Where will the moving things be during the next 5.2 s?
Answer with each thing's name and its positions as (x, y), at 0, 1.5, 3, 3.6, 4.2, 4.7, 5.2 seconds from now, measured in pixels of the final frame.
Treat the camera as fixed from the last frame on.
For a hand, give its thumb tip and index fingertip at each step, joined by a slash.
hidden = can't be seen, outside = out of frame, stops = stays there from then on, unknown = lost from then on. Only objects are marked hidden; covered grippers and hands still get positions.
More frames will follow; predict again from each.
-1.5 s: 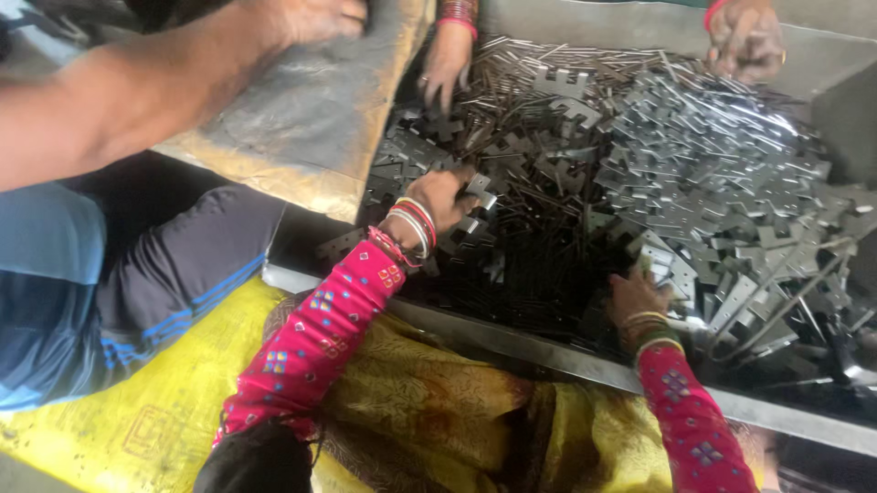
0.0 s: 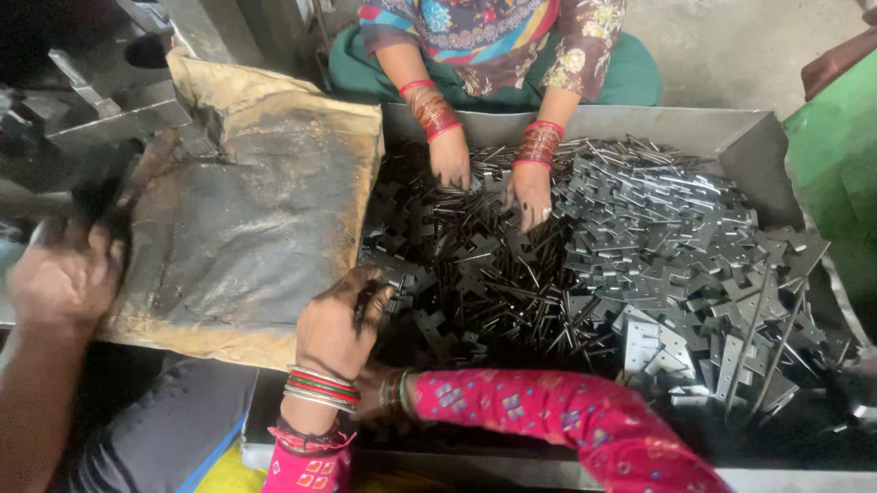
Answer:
notched steel hinge leaf: (393, 279) (363, 286) (447, 311) (446, 309) (466, 324) (492, 328) (264, 276)
notched steel hinge leaf: hidden hidden hidden hidden (654, 364) (510, 338) (280, 278)
left hand: (389, 290)/(376, 271) (386, 311)/(371, 284) (445, 347)/(440, 342) (438, 341)/(437, 316) (469, 325)/(465, 313) (482, 338)/(475, 331) (264, 268)/(228, 253)
right hand: (367, 403)/(369, 398) (439, 359)/(435, 352) (555, 376)/(545, 363) (579, 332)/(599, 334) (677, 353)/(664, 345) (523, 384)/(525, 361) (596, 403)/(590, 385)

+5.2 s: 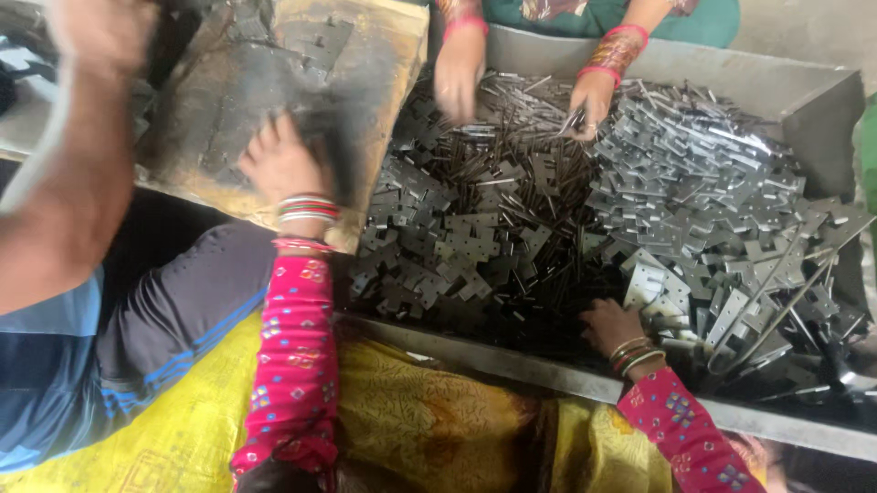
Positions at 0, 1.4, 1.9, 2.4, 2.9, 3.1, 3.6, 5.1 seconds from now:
notched steel hinge leaf: hidden (505, 219) (501, 234) (499, 234) (505, 236) (507, 238) (508, 237) (531, 258)
left hand: (311, 136)/(282, 112) (505, 208)/(499, 215) (503, 224)/(500, 218) (504, 225)/(501, 213) (507, 226)/(505, 221) (507, 228)/(504, 221) (508, 232)/(504, 226) (521, 267)/(521, 246)
right hand: (588, 331)/(586, 316) (536, 310)/(558, 303) (552, 335)/(564, 305) (555, 324)/(556, 306) (587, 301)/(580, 284) (562, 290)/(560, 265) (558, 303)/(565, 293) (570, 318)/(586, 290)

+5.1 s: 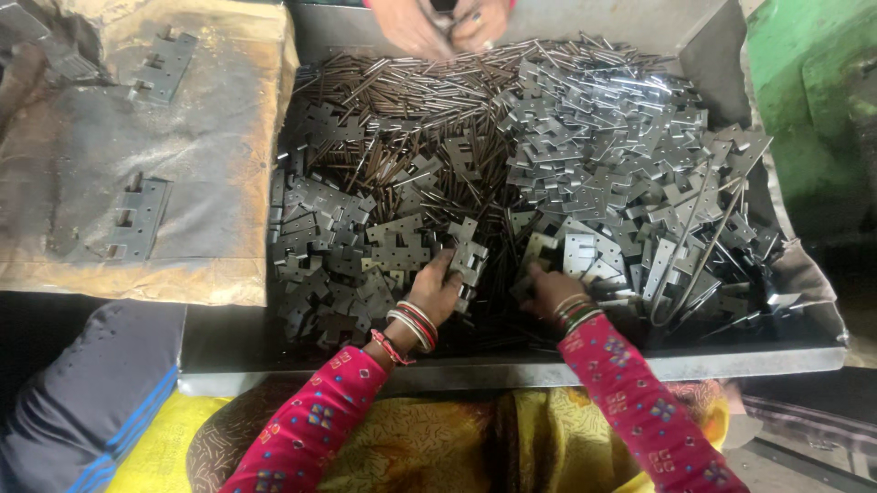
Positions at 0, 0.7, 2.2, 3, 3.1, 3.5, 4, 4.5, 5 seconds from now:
notched steel hinge leaf: (466, 260) (450, 227) (460, 235) (461, 239) (469, 250) (437, 217) (471, 244) (425, 177) (188, 177)
notched steel hinge leaf: hidden hidden hidden hidden hidden (560, 258) (496, 262) (423, 174) (191, 180)
left hand: (458, 273)/(454, 250) (419, 252)/(423, 217) (451, 244)/(456, 235) (465, 272)/(465, 259) (460, 243)/(454, 236) (433, 204)/(433, 200) (464, 257)/(462, 233) (389, 229)/(394, 188) (182, 193)/(143, 163)
right hand: (524, 305)/(534, 272) (527, 275)/(530, 258) (500, 268)/(505, 251) (521, 291)/(516, 280) (509, 291)/(517, 277) (576, 239)/(565, 231) (500, 277)/(492, 257) (536, 267)/(542, 243) (531, 270)/(537, 249)

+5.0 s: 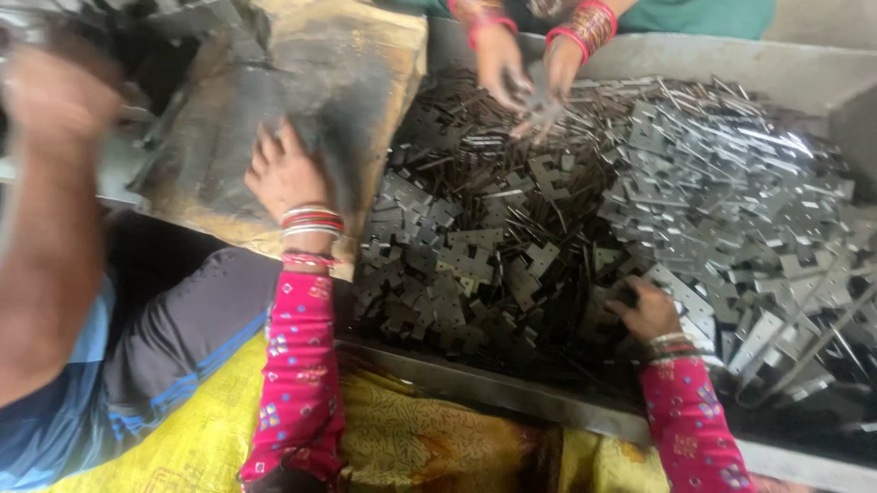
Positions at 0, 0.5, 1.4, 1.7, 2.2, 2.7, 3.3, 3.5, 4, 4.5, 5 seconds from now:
notched steel hinge leaf: (312, 142) (267, 159) stops
notched steel hinge leaf: (325, 147) (316, 165) stops
notched steel hinge leaf: hidden hidden (518, 274) (504, 261) (543, 259) (414, 150) (282, 164) (282, 164) hidden hidden hidden
notched steel hinge leaf: hidden hidden hidden hidden hidden hidden hidden hidden hidden (501, 239) (530, 262)
notched steel hinge leaf: hidden hidden hidden hidden hidden hidden hidden hidden (726, 288) (597, 272) (557, 256)
left hand: (311, 156)/(289, 124) (549, 273)/(554, 235) (492, 247)/(487, 240) (484, 239)/(475, 209) (524, 248)/(512, 229) (382, 185)/(385, 156) (430, 202)/(423, 194) (505, 270)/(506, 260) (510, 262)/(499, 257) (511, 256)/(495, 256) (523, 242)/(519, 236)
right hand: (607, 302)/(620, 283) (775, 286)/(732, 269) (617, 250)/(620, 247) (607, 279)/(589, 268) (599, 285)/(582, 268) (640, 275)/(663, 255) (659, 263)/(674, 256) (656, 266)/(670, 263) (731, 292)/(737, 276) (579, 274)/(579, 271) (550, 267)/(554, 252)

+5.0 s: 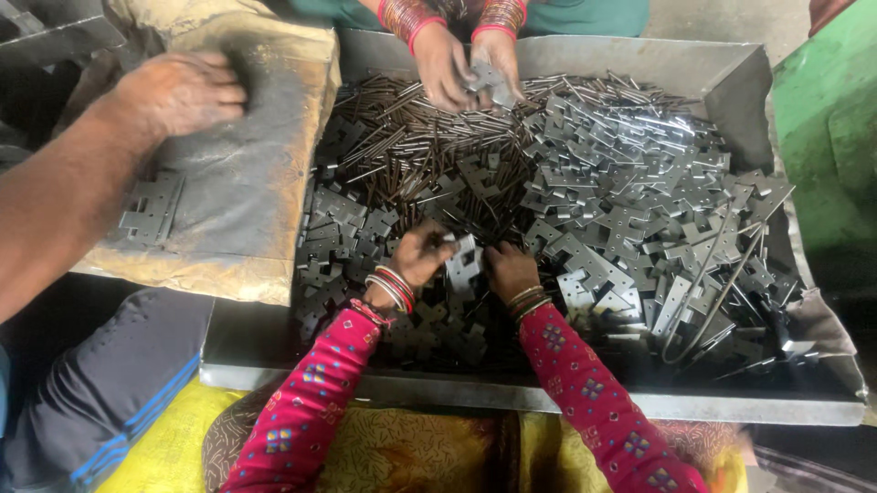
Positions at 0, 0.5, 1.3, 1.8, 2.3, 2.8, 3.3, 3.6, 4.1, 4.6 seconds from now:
notched steel hinge leaf: (463, 267) (442, 248) (479, 258) (229, 174) (176, 203) hidden hidden hidden hidden hidden
notched steel hinge leaf: (491, 257) (510, 245) (485, 263) (242, 177) (200, 203) hidden hidden hidden hidden hidden
notched steel hinge leaf: hidden hidden hidden hidden hidden (431, 234) (431, 236) (423, 225) (475, 277) (219, 159)
notched steel hinge leaf: hidden hidden hidden hidden (575, 249) (555, 248) (467, 245) (561, 241) (491, 278) (230, 160)
left hand: (454, 249)/(450, 243) (447, 254)/(445, 233) (467, 276)/(467, 245) (204, 196)/(205, 167) (440, 257)/(423, 247) (445, 248)/(436, 240) (434, 228)/(426, 212) (418, 212)/(419, 204) (479, 287)/(477, 263) (200, 194)/(196, 169)
right hand: (486, 269)/(487, 254) (504, 247)/(513, 235) (521, 278)/(535, 265) (560, 278)/(574, 250) (590, 253)/(594, 241) (534, 245)/(535, 245) (469, 274)/(466, 254) (546, 237)/(542, 237) (499, 271)/(485, 265) (538, 262)/(554, 229)

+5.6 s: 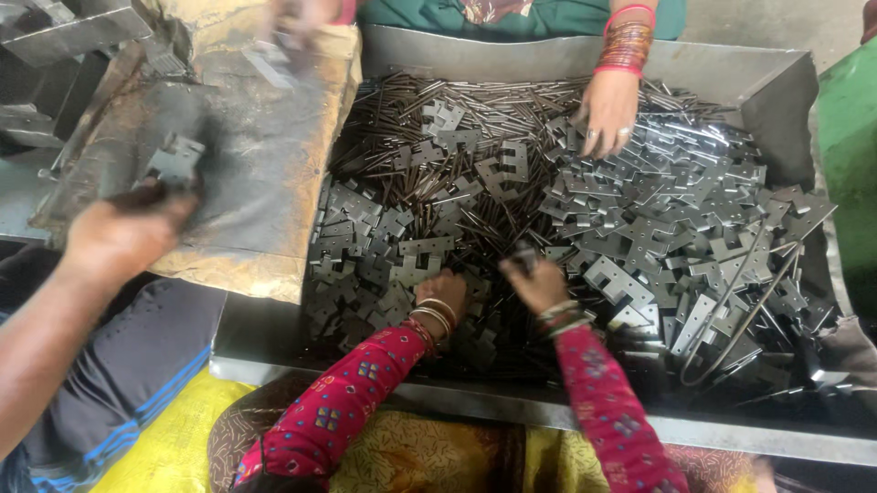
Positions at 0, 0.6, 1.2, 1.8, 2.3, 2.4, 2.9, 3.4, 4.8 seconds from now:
notched steel hinge leaf: (525, 260) (565, 250) (506, 278) (188, 154) (205, 178) (205, 178) hidden hidden hidden
notched steel hinge leaf: hidden hidden hidden (425, 250) (425, 250) (425, 250) (426, 251) (459, 260) (466, 246)
notched steel hinge leaf: hidden hidden hidden hidden (587, 302) (604, 288) (597, 278) (615, 278) (640, 240)
left hand: (456, 296)/(455, 291) (470, 273)/(463, 263) (503, 296)/(496, 264) (176, 182)/(170, 157) (427, 253)/(416, 254) (442, 274)/(436, 264) (438, 272)/(438, 262) (458, 249)/(450, 233) (464, 237)/(466, 234)
right hand: (507, 265)/(514, 260) (542, 249)/(546, 250) (515, 263)/(502, 251) (560, 333)/(567, 300) (589, 295)/(600, 290) (614, 285)/(625, 287) (592, 278)/(602, 281) (652, 279)/(649, 276) (622, 222)/(621, 221)

